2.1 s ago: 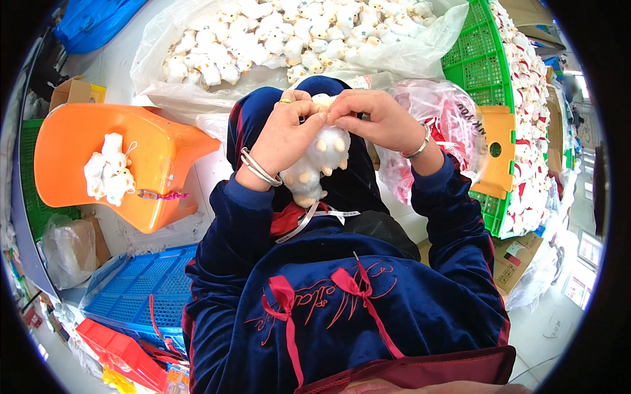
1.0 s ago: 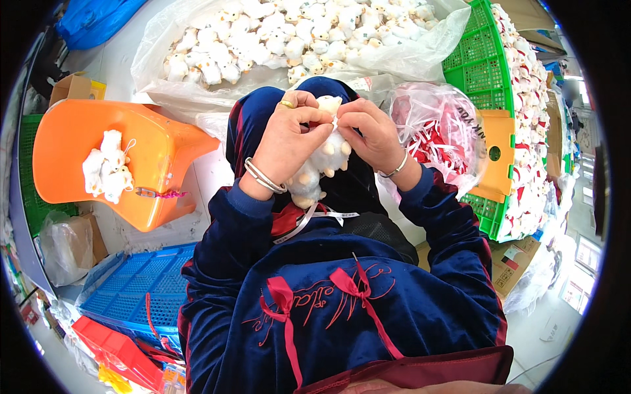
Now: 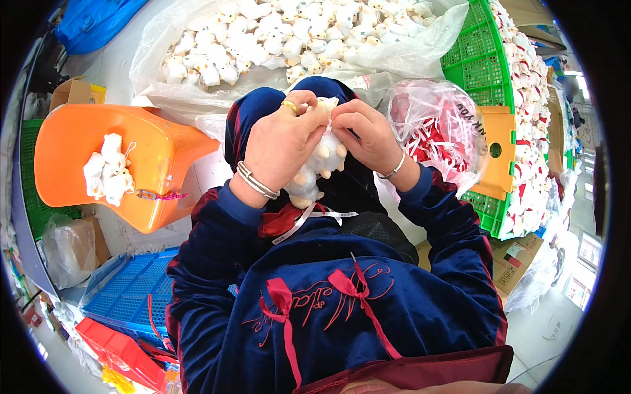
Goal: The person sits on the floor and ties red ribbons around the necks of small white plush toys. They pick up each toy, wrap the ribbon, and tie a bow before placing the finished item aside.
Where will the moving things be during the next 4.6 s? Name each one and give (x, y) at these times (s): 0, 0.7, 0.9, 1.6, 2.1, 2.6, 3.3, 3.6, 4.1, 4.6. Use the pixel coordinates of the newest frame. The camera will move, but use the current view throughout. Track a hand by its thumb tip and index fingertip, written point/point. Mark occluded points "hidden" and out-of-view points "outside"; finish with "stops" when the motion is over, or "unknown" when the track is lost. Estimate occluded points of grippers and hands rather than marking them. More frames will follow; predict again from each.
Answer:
small white plush lamb: (328, 138) (330, 136) (327, 136) (324, 136) (315, 150) (325, 143) (283, 95) (295, 97) (294, 92) (298, 89)
red cape with white ribbon ties: (328, 125) (331, 120) (328, 121) (326, 128) (317, 153) (331, 144) (291, 99) (302, 100) (296, 98) (307, 91)
left hand: (318, 127)/(325, 118) (309, 127)/(309, 122) (305, 128)/(306, 121) (312, 139)/(297, 136) (309, 151)/(301, 161) (322, 158)/(317, 155) (280, 113)/(275, 113) (288, 118)/(281, 121) (289, 113)/(281, 113) (298, 98)/(288, 107)
right hand: (332, 131)/(335, 124) (341, 126)/(346, 117) (344, 125)/(347, 115) (335, 137)/(338, 126) (346, 155)/(334, 147) (331, 164)/(332, 137) (298, 118)/(297, 89) (320, 112)/(308, 93) (314, 94)/(313, 95) (345, 79)/(343, 74)

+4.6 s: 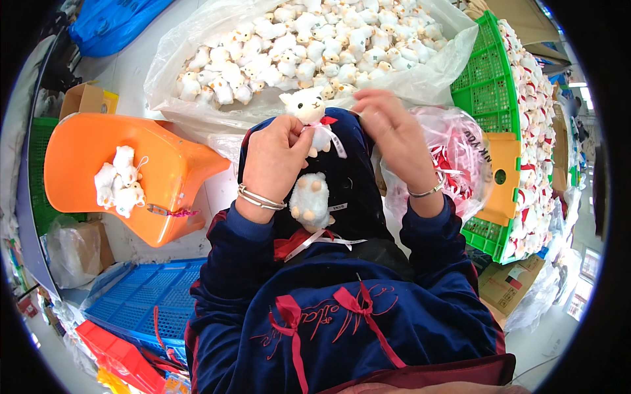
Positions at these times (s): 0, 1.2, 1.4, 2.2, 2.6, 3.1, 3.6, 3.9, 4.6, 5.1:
red cape with white ribbon ties: (321, 123) (313, 120) (318, 121) (309, 122) (305, 124) (313, 123) (315, 126) (317, 126) (307, 118) (307, 119)
left hand: (312, 131)/(302, 139) (292, 116)/(299, 136) (301, 118)/(301, 139) (293, 132)/(298, 142) (294, 139)/(296, 147) (306, 118)/(291, 121) (310, 136)/(299, 137) (311, 139)/(299, 140) (297, 118)/(293, 115) (304, 121)/(298, 125)
right hand: (359, 116)/(357, 109) (329, 112)/(326, 116) (333, 105)/(322, 109) (323, 118)/(318, 124) (322, 117)/(320, 125) (319, 126)/(318, 127) (332, 123)/(331, 118) (346, 110)/(343, 115) (319, 111)/(321, 117) (318, 112)/(314, 118)

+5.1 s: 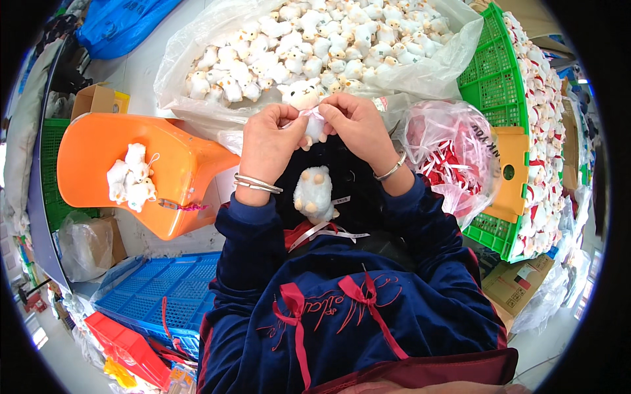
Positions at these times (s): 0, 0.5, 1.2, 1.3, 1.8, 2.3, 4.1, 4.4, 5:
left hand: (307, 115)/(301, 119) (299, 127)/(294, 135) (301, 115)/(297, 112) (302, 114)/(299, 108) (299, 110)/(298, 116) (298, 115)/(292, 118) (309, 116)/(300, 125) (301, 127)/(295, 120) (302, 122)/(294, 122)
right hand: (321, 107)/(317, 112) (320, 108)/(318, 113) (320, 107)/(316, 111) (320, 106)/(316, 111) (323, 103)/(321, 111) (321, 106)/(322, 111) (319, 111)/(321, 115) (335, 95)/(322, 110) (315, 113)/(313, 113)

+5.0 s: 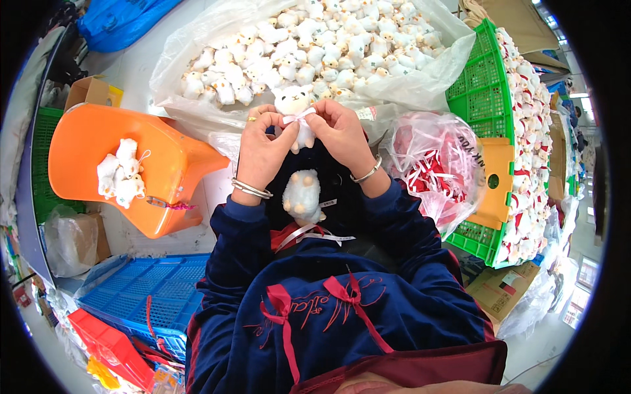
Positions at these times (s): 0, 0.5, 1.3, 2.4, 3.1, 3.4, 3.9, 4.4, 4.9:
small white plush lamb: (303, 196) (303, 196) (303, 196) (303, 196) (317, 154) (300, 136) (252, 135) (237, 140) (252, 147)
bunch of red capes with white ribbons: (290, 235) (290, 235) (290, 235) (290, 235) (290, 235) (290, 235) (273, 238) (291, 177) (295, 180)
left hand: (295, 125)/(287, 125) (295, 127)/(288, 126) (293, 119)/(281, 130) (292, 117)/(297, 129) (301, 169)/(307, 131) (307, 143)/(271, 102) (236, 121)/(231, 104) (218, 129)/(216, 107) (236, 141)/(221, 112)
right hand: (308, 118)/(306, 118) (310, 118)/(307, 118) (316, 109)/(310, 119) (329, 181)/(329, 160) (335, 140)/(332, 126) (325, 141)/(324, 125) (298, 240)/(296, 228) (319, 188)/(323, 179) (366, 132)/(364, 129)

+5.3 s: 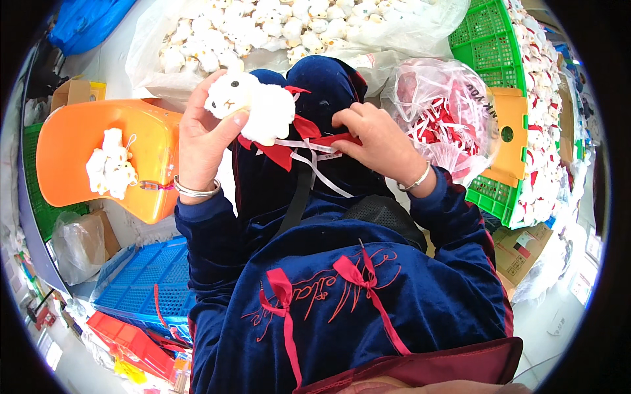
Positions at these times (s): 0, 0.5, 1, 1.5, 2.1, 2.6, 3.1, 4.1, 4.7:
small white plush lamb: (250, 106) (262, 125) (312, 145) (354, 138) (372, 142) (390, 136) (371, 142) (300, 102) (289, 104)
red cape with white ribbon ties: (335, 141) (381, 117) (325, 104) (315, 121) (321, 139) (327, 134) (320, 129) (274, 110) (266, 110)
left hand: (244, 113)/(225, 72) (254, 131)/(244, 86) (307, 153)/(311, 98) (273, 123)/(287, 116) (309, 142)/(309, 134) (324, 140)/(332, 121) (330, 128)/(323, 127) (304, 108)/(288, 107) (289, 111)/(270, 117)
right hand: (337, 143)/(343, 131) (395, 126)/(389, 104) (331, 183)/(313, 133) (370, 152)/(328, 117) (395, 148)/(335, 111) (417, 141)/(354, 106) (399, 166)/(332, 117) (319, 94)/(323, 92) (312, 99)/(315, 96)

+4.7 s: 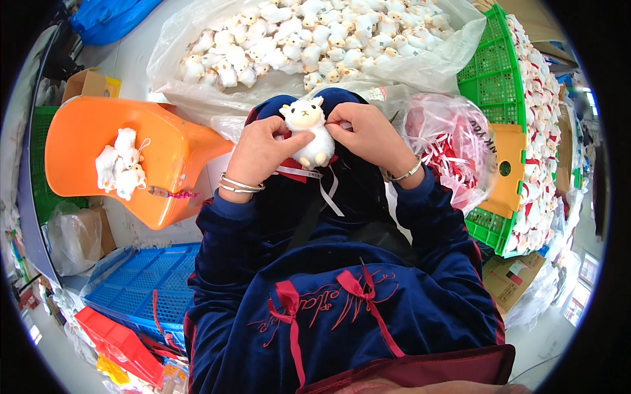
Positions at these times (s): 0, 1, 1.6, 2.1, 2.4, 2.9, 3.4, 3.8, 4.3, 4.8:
red cape with white ribbon ties: (286, 134) (323, 121) (322, 118) (316, 114) (311, 109) (316, 103) (316, 111) stops
left hand: (309, 138)/(289, 141) (299, 134)/(291, 136) (312, 122)/(312, 114) (318, 121)/(320, 115) (318, 117)/(317, 110) (315, 116)/(310, 111) (311, 114)/(305, 111) (313, 114)/(312, 107) (313, 113)/(309, 108) (311, 117)/(310, 111)
right hand: (330, 129)/(333, 126) (320, 125)/(323, 120) (321, 127)/(319, 119) (315, 119)/(307, 111) (325, 108)/(315, 98) (330, 95)/(329, 88) (338, 113)/(331, 113) (332, 106)/(333, 120) (321, 111)/(324, 107) (323, 116)/(320, 113)

